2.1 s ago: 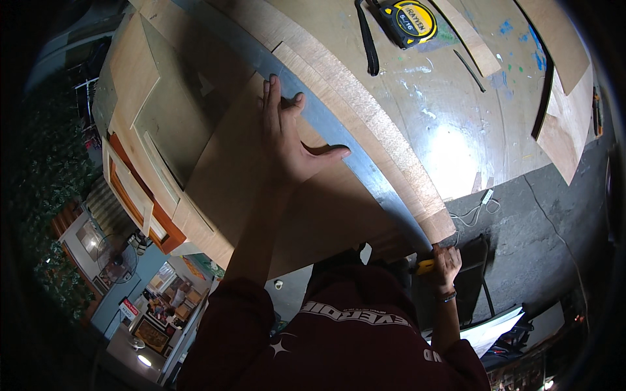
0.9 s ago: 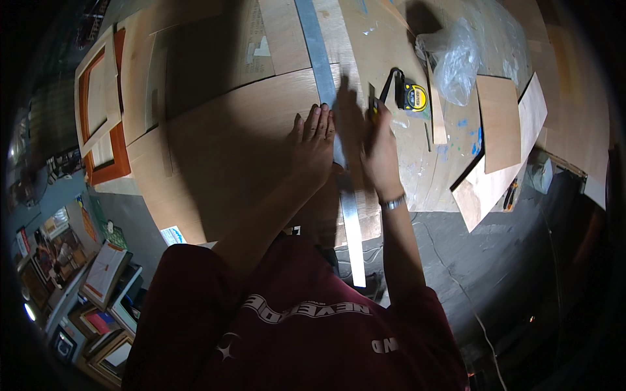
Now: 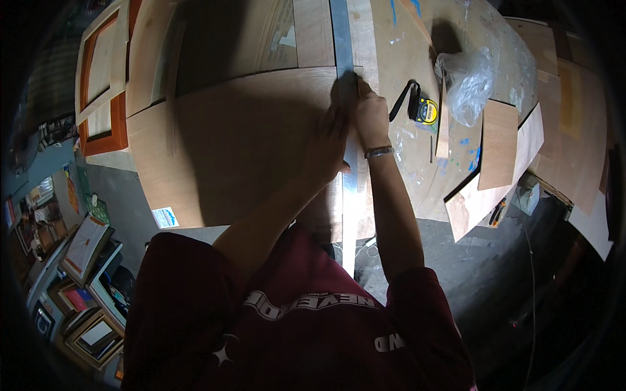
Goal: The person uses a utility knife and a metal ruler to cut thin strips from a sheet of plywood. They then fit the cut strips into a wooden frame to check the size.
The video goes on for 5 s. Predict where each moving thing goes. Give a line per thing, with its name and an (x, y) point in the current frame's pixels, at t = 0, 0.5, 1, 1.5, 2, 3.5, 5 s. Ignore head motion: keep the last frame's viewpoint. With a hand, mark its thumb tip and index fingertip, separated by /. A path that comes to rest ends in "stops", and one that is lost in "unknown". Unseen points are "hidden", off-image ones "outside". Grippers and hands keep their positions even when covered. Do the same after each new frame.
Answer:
yellow utility knife: (361, 89) (360, 177) (359, 224) (361, 76) (365, 100) (395, 183) (362, 78)
long metal ruler: (348, 132) (349, 132) (350, 131) (349, 130) (353, 135) (396, 110) (396, 110)
left hand: (349, 173)/(349, 118) (353, 161)/(348, 113) (348, 168)/(347, 113) (346, 168)/(344, 120) (345, 166)/(347, 115) (346, 120)/(336, 90) (340, 123)/(341, 97)
right hand: (355, 90)/(355, 77) (351, 175)/(359, 162) (356, 232)/(361, 216) (363, 84)/(361, 67) (355, 99)/(357, 88) (388, 192)/(397, 179) (358, 86)/(364, 81)

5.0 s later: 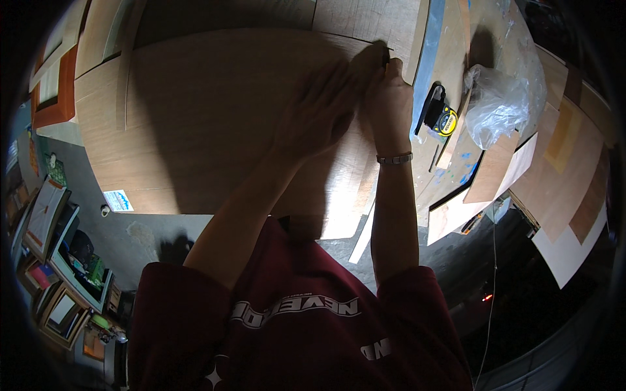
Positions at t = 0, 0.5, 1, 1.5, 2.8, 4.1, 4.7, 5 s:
yellow utility knife: (386, 63) (385, 65) (371, 122) (350, 201) (386, 67) (364, 147) (339, 229) (349, 236)
left hand: (346, 110)/(357, 80) (345, 110)/(353, 79) (351, 106)/(357, 74) (354, 105)/(357, 69) (350, 107)/(353, 77) (355, 106)/(358, 74) (352, 100)/(352, 66) (351, 98)/(355, 66)
right hand: (380, 71)/(386, 66) (375, 76)/(385, 71) (364, 121)/(372, 121) (347, 203)/(351, 197) (380, 67)/(386, 67) (359, 147)/(367, 145) (336, 225)/(341, 226) (346, 232)/(352, 229)

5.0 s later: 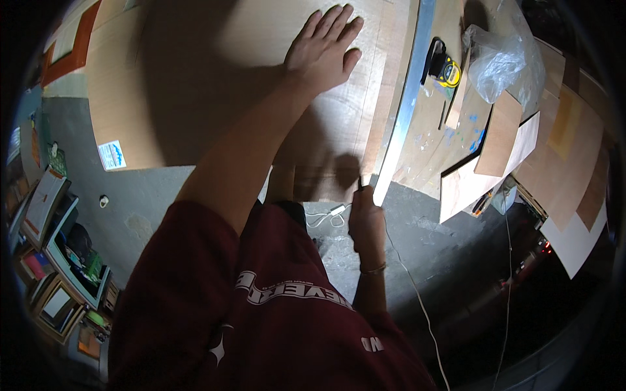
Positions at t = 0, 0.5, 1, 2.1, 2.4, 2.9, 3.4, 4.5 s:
yellow utility knife: (360, 189) (391, 19) (390, 18) (354, 175) (349, 188) (421, 152) stops
thin plywood strip: hidden hidden hidden (376, 91) (376, 91) (376, 91) (389, 60) (57, 158)
right hand: (355, 194)/(361, 192) (385, 19)/(390, 22) (383, 19)/(388, 23) (349, 179)/(353, 179) (342, 195)/(348, 194) (374, 151)/(392, 137) (374, 154)/(365, 154) (142, 186)/(138, 169)

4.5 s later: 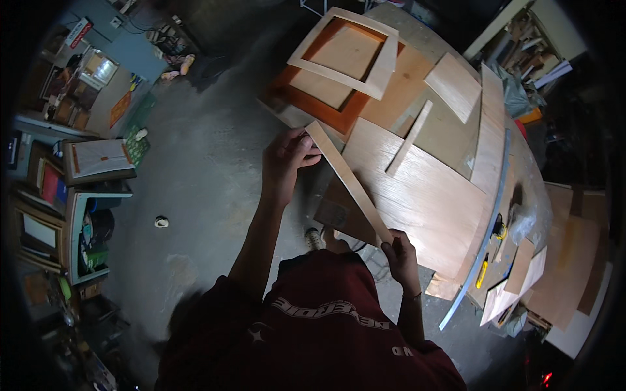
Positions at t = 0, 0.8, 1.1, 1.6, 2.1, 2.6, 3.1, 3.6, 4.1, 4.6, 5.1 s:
thin plywood strip: (349, 181) (283, 120) (276, 109) (279, 99) (320, 80) (414, 125) (405, 120) (381, 53) (361, 48) (354, 61) (413, 140)
thin plywood strip: (410, 138) (410, 138) (410, 138) (410, 138) (410, 138) (410, 138) (407, 118) (382, 56) (362, 52) (355, 66) (423, 153)
left hand: (304, 134)/(308, 127) (240, 96)/(244, 99) (217, 81)/(220, 85) (237, 88)/(241, 68) (277, 73)/(279, 67) (343, 59)/(350, 52) (382, 98)/(385, 96) (395, 27)/(398, 4) (372, 15)/(373, 3) (361, 25)/(361, 14) (297, 54)/(299, 57)
right hand: (382, 243)/(386, 232) (336, 176)/(342, 163) (311, 167)/(318, 157) (324, 146)/(329, 131) (364, 109)/(372, 103) (392, 175)/(398, 175) (370, 158)/(372, 164) (345, 127)/(348, 123) (334, 125)/(339, 119) (339, 138)/(344, 135) (403, 193)/(405, 189)

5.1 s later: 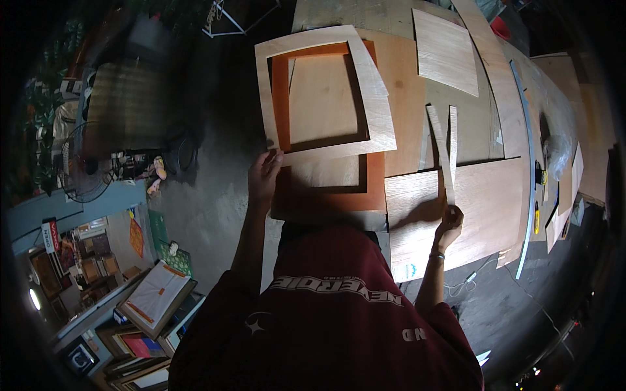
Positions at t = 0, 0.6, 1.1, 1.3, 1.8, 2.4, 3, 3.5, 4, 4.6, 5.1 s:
thin plywood strip: (441, 154) (334, 159) (338, 158) (337, 159) (336, 159) (335, 158) (356, 171) (362, 157) (358, 172) (354, 175) (371, 164)
pale plywood frame: (323, 95) (317, 99) (317, 99) (318, 103) (317, 107) (317, 102) (364, 77) (407, 51) (438, 60) (438, 43) (381, 17)
left hand: (279, 156)/(280, 150) (280, 179)/(270, 165) (276, 178)/(269, 170) (273, 178)/(268, 172) (272, 177)/(268, 175) (274, 167)/(272, 167) (274, 168)/(267, 150) (262, 148)/(254, 142) (262, 170)/(254, 166) (228, 177)/(216, 162) (242, 156)/(238, 149)
right hand: (453, 210)/(453, 205) (401, 161)/(397, 148) (398, 160)/(410, 143) (404, 157)/(413, 145) (408, 151)/(407, 147) (406, 151)/(402, 149) (435, 183)/(437, 174) (440, 182)/(442, 175) (428, 188)/(429, 176) (436, 184)/(437, 172) (456, 182)/(456, 167)

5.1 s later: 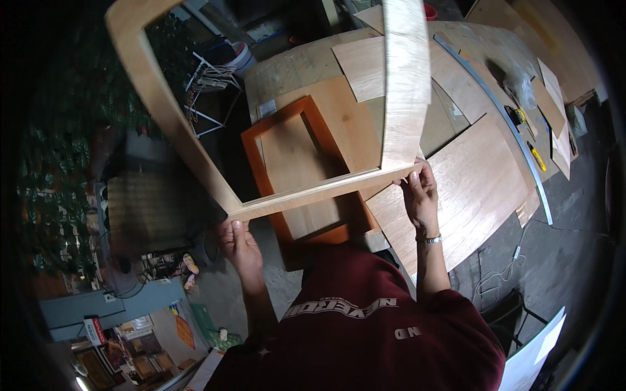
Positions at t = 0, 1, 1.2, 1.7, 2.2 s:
thin plywood strip: (328, 193) (329, 172) (330, 203) (327, 221) (332, 222)
pale plywood frame: (279, 83) (260, 114) (292, 142) (305, 170) (311, 171)
left hand: (234, 222)/(230, 218) (272, 221)/(269, 220) (268, 236)/(266, 235) (277, 242)/(274, 241) (285, 240)/(281, 238)
right hand: (413, 171)/(407, 159) (385, 133)/(380, 126) (383, 174)/(379, 166) (376, 201)/(375, 198) (388, 204)/(390, 196)

